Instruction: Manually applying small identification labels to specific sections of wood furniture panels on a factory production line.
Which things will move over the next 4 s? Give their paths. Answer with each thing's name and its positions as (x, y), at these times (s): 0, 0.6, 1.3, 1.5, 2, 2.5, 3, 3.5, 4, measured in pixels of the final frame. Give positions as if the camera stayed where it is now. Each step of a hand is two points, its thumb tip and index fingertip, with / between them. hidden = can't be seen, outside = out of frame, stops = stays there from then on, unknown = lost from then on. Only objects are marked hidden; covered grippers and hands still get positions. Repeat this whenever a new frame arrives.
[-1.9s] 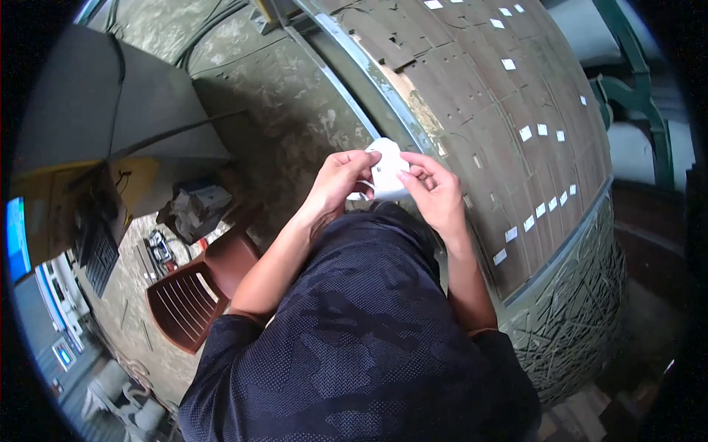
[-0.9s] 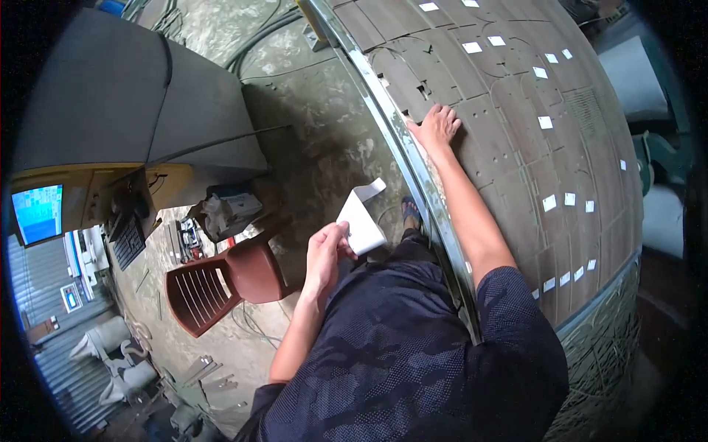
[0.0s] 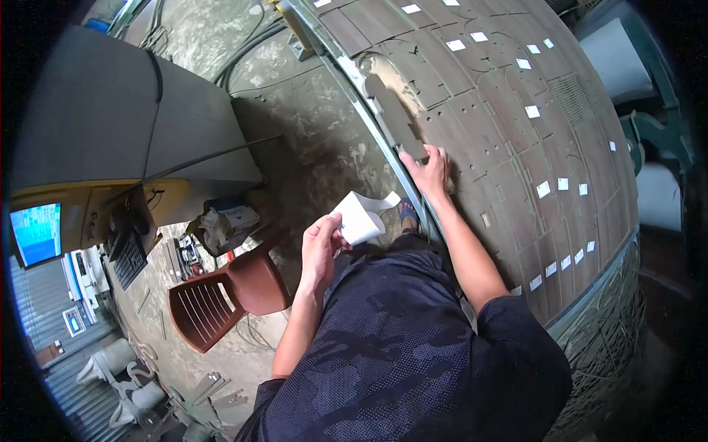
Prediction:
white label backing strip: (358, 219) (361, 218) (360, 217) (358, 217) (354, 205) (353, 210) (355, 222) (391, 230) (385, 218)
notched brown wood panel: (395, 116) (423, 154) (423, 149) (425, 146) (424, 153) stops
left hand: (335, 213)/(339, 229) (342, 212)/(348, 220) (339, 204)/(347, 210) (336, 206)/(343, 214) (336, 203)/(342, 212) (334, 204)/(343, 211) (339, 208)/(347, 219) (373, 218)/(377, 228) (372, 204)/(375, 215)
right hand: (406, 154)/(426, 148) (422, 192)/(446, 179) (408, 172)/(423, 166) (410, 172)/(425, 166) (407, 248)/(406, 250) (368, 214)/(370, 191) (370, 228)/(371, 212) (403, 241)/(407, 228) (424, 226)/(422, 221)

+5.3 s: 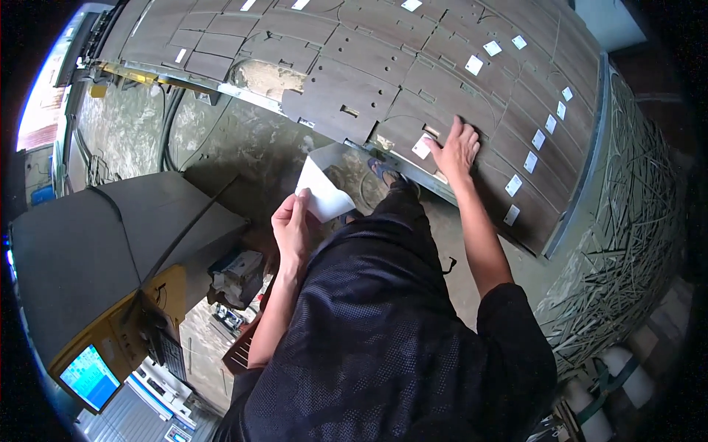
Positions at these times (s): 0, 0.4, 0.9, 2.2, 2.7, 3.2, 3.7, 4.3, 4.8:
white label backing strip: (323, 192) (331, 188) (322, 199) (321, 170) (323, 157) (322, 161) (326, 172) (332, 193) (310, 199)
small white label: hidden hidden hidden (366, 132) (443, 76) (460, 101) stops
left hand: (301, 192)/(312, 204) (329, 204)/(318, 173) (321, 221)/(306, 179) (295, 168)/(306, 165) (299, 160)/(311, 161) (295, 166)/(306, 161) (312, 174)/(310, 159) (333, 208)/(325, 176) (283, 198)/(300, 187)
right hand: (424, 142)/(451, 116) (378, 155)/(378, 141) (331, 190)/(324, 170) (381, 125)/(379, 121) (450, 73)/(449, 71) (455, 102)/(474, 78) (414, 118)/(436, 105) (349, 198)/(349, 176) (333, 208)/(327, 190)

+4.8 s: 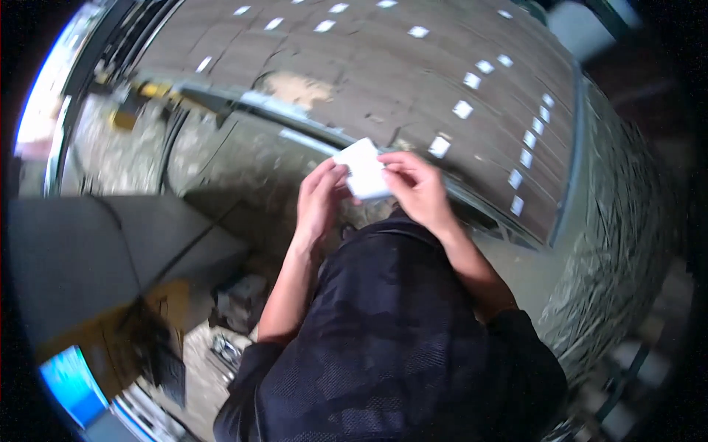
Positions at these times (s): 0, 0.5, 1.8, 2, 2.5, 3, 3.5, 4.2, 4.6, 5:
white label backing strip: (363, 169) (338, 192) (340, 138) (340, 117) (327, 116) (329, 112) (317, 119) (332, 107) (310, 135) (279, 157)
small white label: hidden hidden hidden hidden (353, 58) (419, 23) (445, 30) stops
left hand: (339, 167)/(352, 160) (316, 180)/(330, 196) (315, 129)/(330, 134) (318, 117)/(329, 119) (299, 115)/(305, 121) (309, 112)/(315, 113) (296, 120)/(300, 123) (340, 114)/(327, 109) (319, 151)/(305, 130) (259, 155)/(274, 164)
right hand: (384, 176)/(379, 161) (357, 191)/(351, 170) (353, 136)/(345, 123) (356, 114)/(347, 104) (372, 53)/(369, 52) (425, 17)/(425, 16) (443, 26)/(444, 19) (368, 74)/(360, 67) (321, 124)/(310, 113) (287, 147)/(280, 135)

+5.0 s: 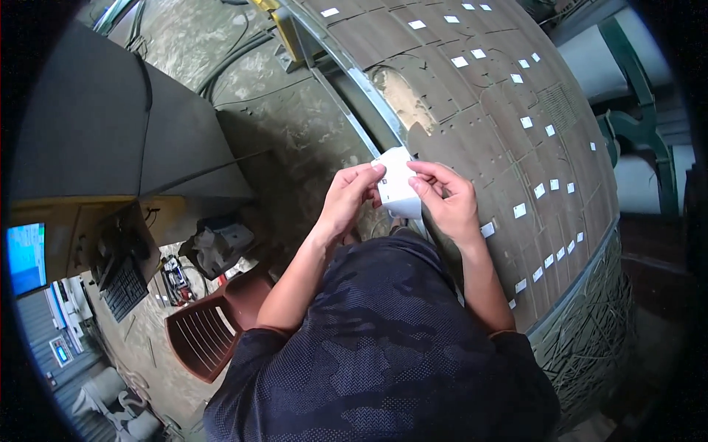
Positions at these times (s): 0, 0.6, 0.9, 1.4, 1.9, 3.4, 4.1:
white label backing strip: (397, 183) (379, 211) (405, 221) (460, 208) (458, 203) (510, 185) (529, 238)
small white label: hidden hidden hidden (524, 213) (580, 146) (585, 153) (585, 153)
left hand: (378, 166)/(386, 184) (363, 188)/(372, 198) (387, 200)/(395, 207) (449, 190)/(450, 201) (449, 188)/(449, 199) (515, 198)/(508, 180) (525, 213)/(524, 228)
right hand: (413, 182)/(411, 165) (395, 212)/(398, 194) (422, 225)/(425, 211) (524, 215)/(524, 209) (583, 146)/(582, 145) (555, 186)/(553, 181) (540, 243)/(543, 224)

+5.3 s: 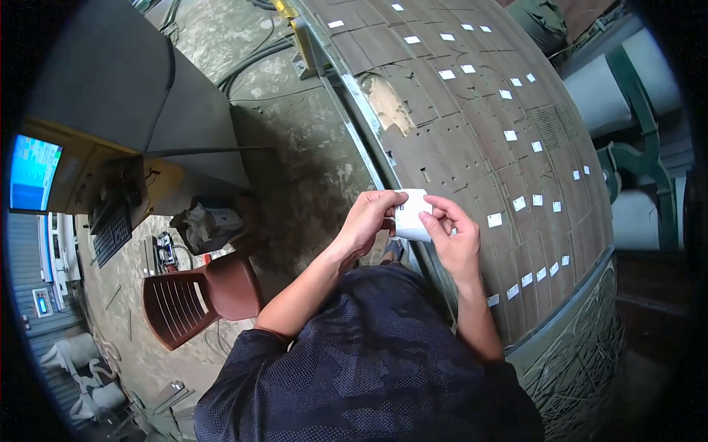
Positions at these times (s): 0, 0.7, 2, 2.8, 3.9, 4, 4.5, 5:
white label backing strip: (413, 214) (319, 189) (289, 35) (271, 28) (281, 44) (283, 46) (284, 50) (296, 65)
left hand: (401, 194)/(408, 207) (307, 169)/(313, 186) (282, 40)/(293, 34) (266, 34)/(277, 21) (277, 50)/(287, 41) (279, 53)/(289, 43) (279, 61)/(293, 49) (291, 70)/(296, 63)
right hand: (424, 217)/(427, 200) (335, 189)/(338, 171) (298, 33)/(301, 27) (280, 32)/(283, 26) (310, 36)/(305, 42) (306, 33)/(306, 34) (298, 43)/(305, 36) (395, 39)/(404, 37)

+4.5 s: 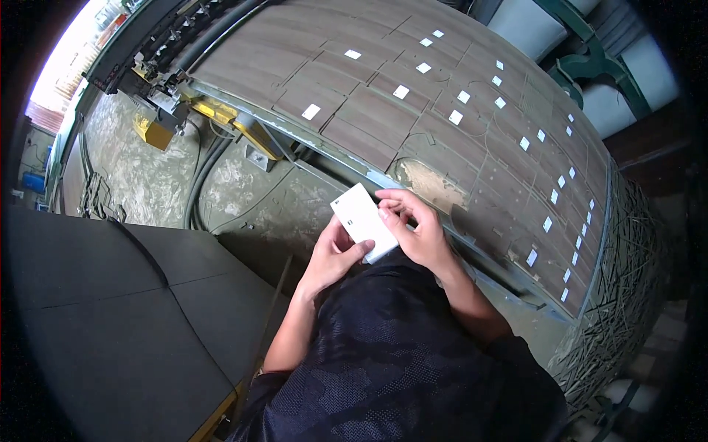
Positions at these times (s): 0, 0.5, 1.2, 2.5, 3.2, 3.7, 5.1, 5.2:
white label backing strip: (364, 222) (351, 211) (363, 167) (360, 154) (327, 202) (283, 226) (265, 148) (260, 147)
left hand: (372, 242)/(361, 208) (356, 224)/(343, 206) (373, 178)/(355, 169) (367, 164)/(357, 149) (331, 213)/(321, 184) (278, 226)/(273, 215) (273, 149)/(255, 146) (268, 150)/(250, 142)
right hand: (388, 210)/(384, 193) (423, 118)/(427, 110) (443, 75)/(448, 70) (418, 145)/(416, 157) (340, 202)/(333, 176) (310, 212)/(305, 200) (290, 127)/(294, 134) (285, 127)/(290, 134)

